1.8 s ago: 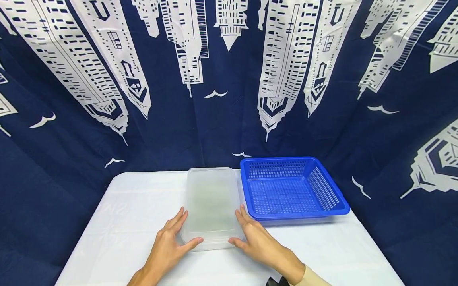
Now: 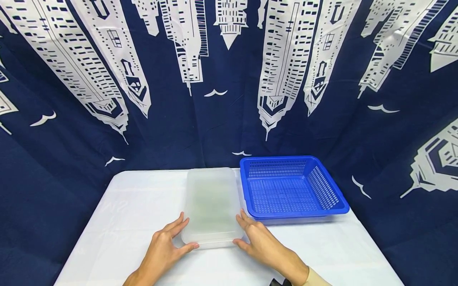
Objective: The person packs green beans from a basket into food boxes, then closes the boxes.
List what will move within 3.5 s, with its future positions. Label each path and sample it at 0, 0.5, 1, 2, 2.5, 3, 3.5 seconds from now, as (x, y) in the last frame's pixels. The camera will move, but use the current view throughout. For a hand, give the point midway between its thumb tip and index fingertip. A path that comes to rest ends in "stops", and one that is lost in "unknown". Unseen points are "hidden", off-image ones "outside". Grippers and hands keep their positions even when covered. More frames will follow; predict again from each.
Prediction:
left hand: (197, 232) (203, 220) (208, 192) (207, 178) (207, 189) (208, 201) (211, 208)
right hand: (241, 228) (235, 227) (221, 191) (223, 177) (228, 188) (229, 205) (228, 209)

